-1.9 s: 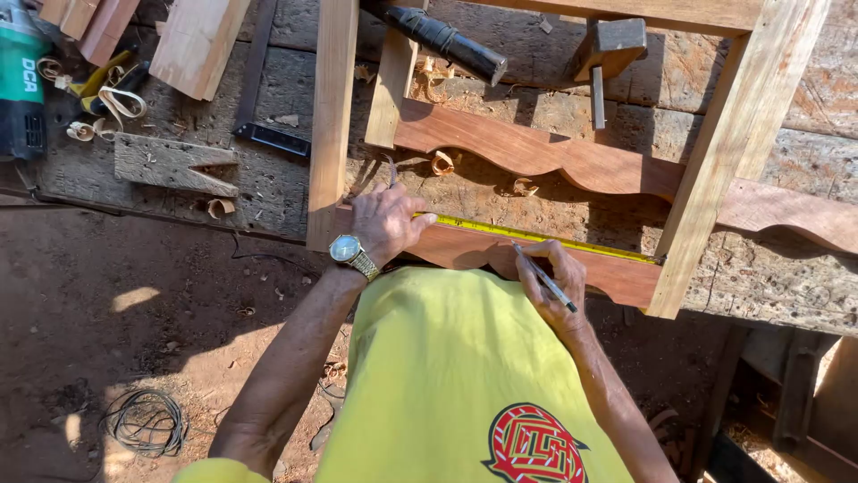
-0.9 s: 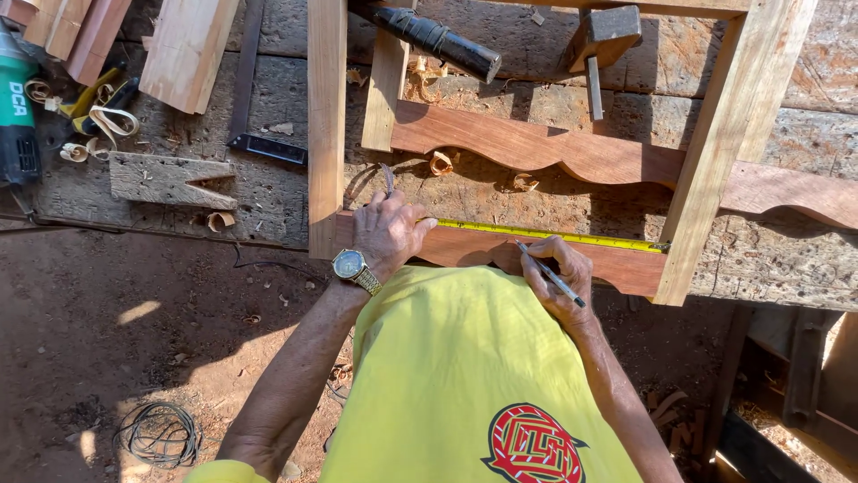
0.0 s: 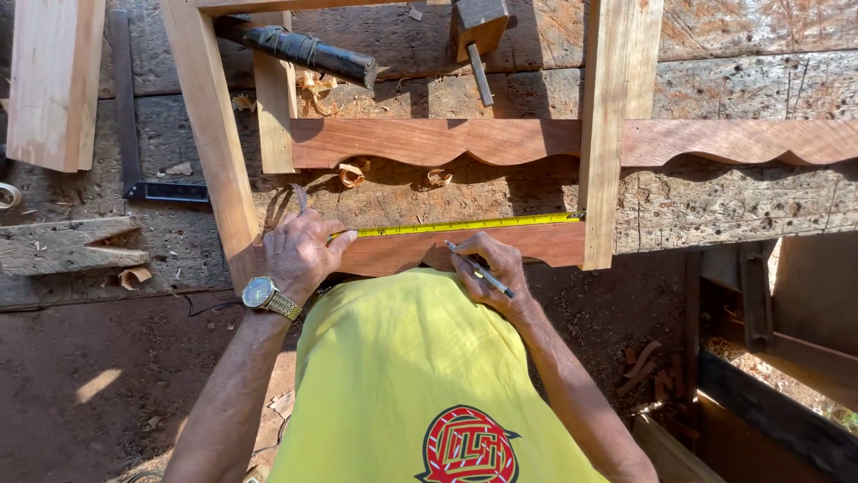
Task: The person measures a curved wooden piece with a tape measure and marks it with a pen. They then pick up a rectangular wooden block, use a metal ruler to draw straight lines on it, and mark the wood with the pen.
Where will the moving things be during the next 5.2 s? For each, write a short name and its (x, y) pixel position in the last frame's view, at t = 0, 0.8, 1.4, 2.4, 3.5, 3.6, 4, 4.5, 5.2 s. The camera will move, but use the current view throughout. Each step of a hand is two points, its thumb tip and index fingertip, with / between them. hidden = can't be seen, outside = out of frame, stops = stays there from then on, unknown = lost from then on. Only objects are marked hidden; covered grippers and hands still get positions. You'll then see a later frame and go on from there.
ballpoint pen: (481, 271) (482, 268) (483, 269) (487, 269) (520, 233) stops
right hand: (454, 257)/(457, 253) (454, 253)/(459, 251) (457, 254)/(461, 252) (463, 252)/(468, 250) (490, 224)/(499, 214) stops

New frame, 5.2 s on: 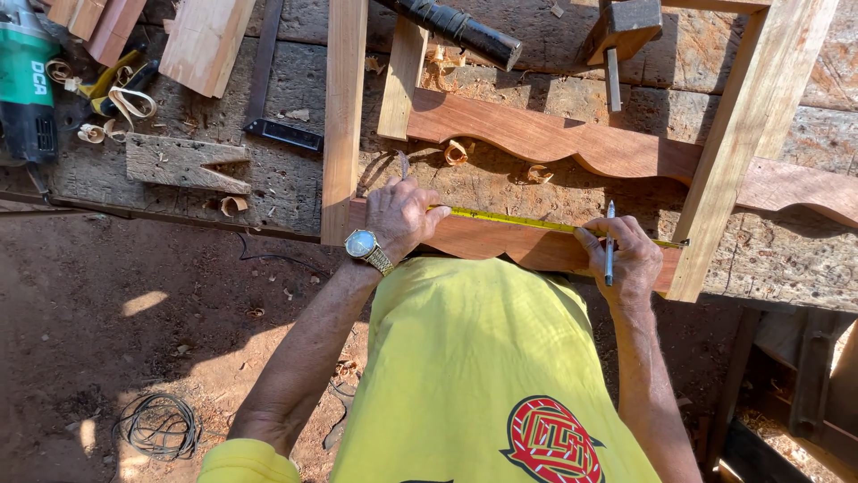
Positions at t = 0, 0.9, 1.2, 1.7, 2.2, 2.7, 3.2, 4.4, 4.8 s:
ballpoint pen: (609, 244) (612, 246) (612, 245) (621, 244) (572, 274) stops
right hand: (580, 227)/(590, 227) (581, 228)/(592, 228) (581, 232)/(592, 230) (584, 231)/(602, 213) (548, 253)/(555, 247) (548, 246)/(559, 248) stops

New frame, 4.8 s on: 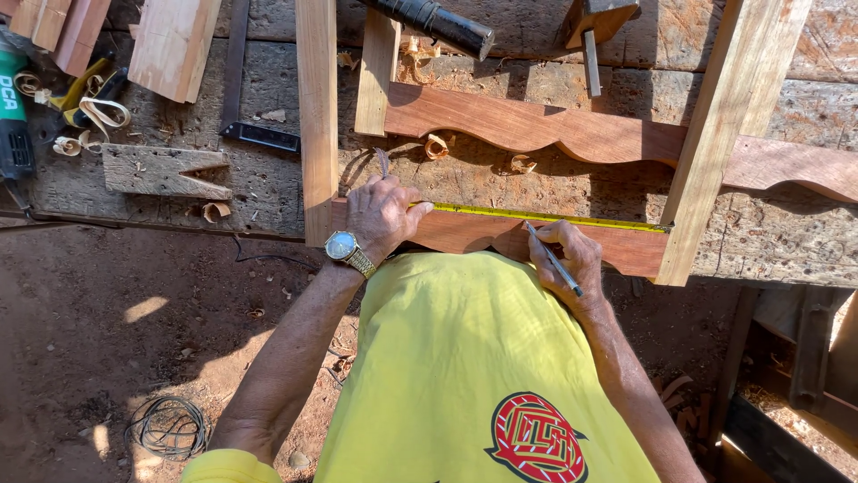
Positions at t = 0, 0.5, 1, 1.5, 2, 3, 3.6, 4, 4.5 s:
ballpoint pen: (555, 260) (556, 259) (557, 261) (557, 260) (557, 260) (672, 227) (666, 232) (666, 228) (674, 233)
left hand: (429, 205)/(417, 200) (429, 204)/(416, 200) (429, 205)/(416, 200) (430, 204)/(417, 199) (429, 204)/(415, 199) (416, 204)/(402, 200) (403, 208)/(393, 206) (396, 207)/(384, 199) (405, 201)/(396, 197)
right hand: (531, 236)/(540, 239) (533, 236)/(543, 239) (533, 236)/(544, 239) (532, 237)/(544, 240) (532, 236)/(543, 239) (658, 226)/(655, 212) (646, 229)/(648, 225) stops

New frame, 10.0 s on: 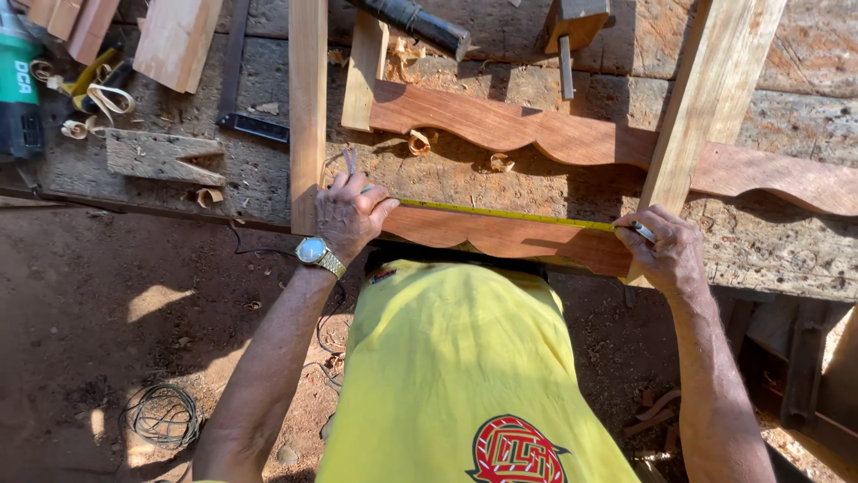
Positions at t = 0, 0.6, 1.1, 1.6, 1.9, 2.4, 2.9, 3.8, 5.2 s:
orange tape measure with yellow blade: (489, 212) (476, 215) (322, 222) (97, 115) (52, 55) (72, 27) (47, 21) (24, 51) outside
ballpoint pen: (643, 232) (638, 240) (397, 235) (208, 119) (221, 112) (184, 39) (196, 50) (220, 71) hidden
rectangular light wooden block: (170, 38) (170, 38) (170, 38) (170, 38) (170, 38) outside outside (114, 6) outside
rectangular light wooden block: (204, 46) (204, 46) (204, 46) (204, 46) (204, 46) outside outside (173, 38) outside
left hand: (394, 199)/(385, 194) (382, 204)/(372, 196) (307, 218)/(296, 214) (109, 115)/(104, 114) (86, 58)/(75, 48) (94, 33)/(101, 31) (62, 23)/(104, 37) (42, 46)/(64, 48) (19, 19)/(53, 12)
right hand: (620, 233)/(620, 225) (617, 243)/(617, 237) (379, 235)/(377, 229) (193, 133)/(213, 115) (212, 125)/(222, 114) (158, 36)/(188, 59) outside/(137, 36) (193, 82)/(211, 87) (77, 91)/(96, 85)

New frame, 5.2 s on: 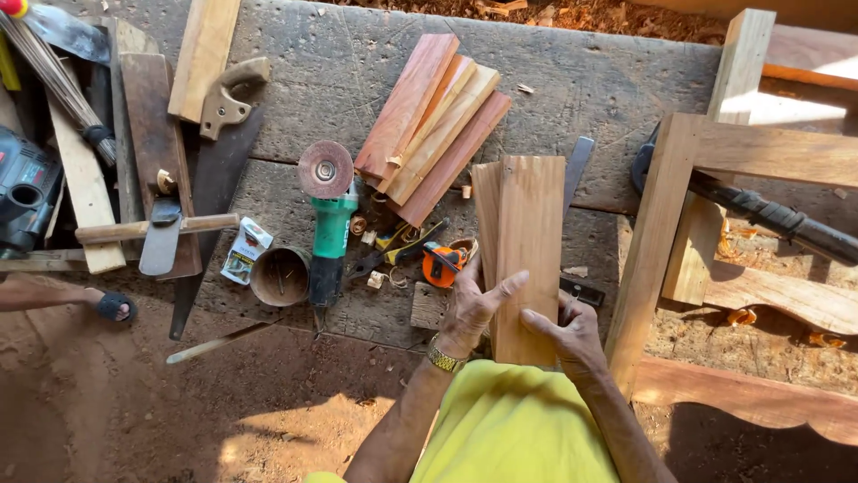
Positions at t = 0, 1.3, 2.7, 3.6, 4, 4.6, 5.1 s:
ballpoint pen: hidden hidden hidden (553, 305) (620, 291) (579, 292) (555, 278)
rectangular light wooden block: (530, 258) (595, 270) (578, 275) (530, 275) (535, 279) (529, 280) (529, 284)
rectangular light wooden block: (488, 239) (493, 262) (527, 264) (514, 273) (519, 277) (514, 279) (514, 282)
left hand: (531, 274)/(510, 246) (458, 256)/(512, 260) (538, 293)/(505, 254) (522, 294)/(507, 260) (533, 324)/(503, 265) (537, 309)/(505, 262) (537, 310)/(505, 262)
right hand: (520, 316)/(532, 308) (625, 335)/(611, 307) (587, 327)/(579, 287) (540, 309)/(538, 286) (654, 279)/(596, 279) (564, 277)/(554, 275) (531, 273)/(531, 272)

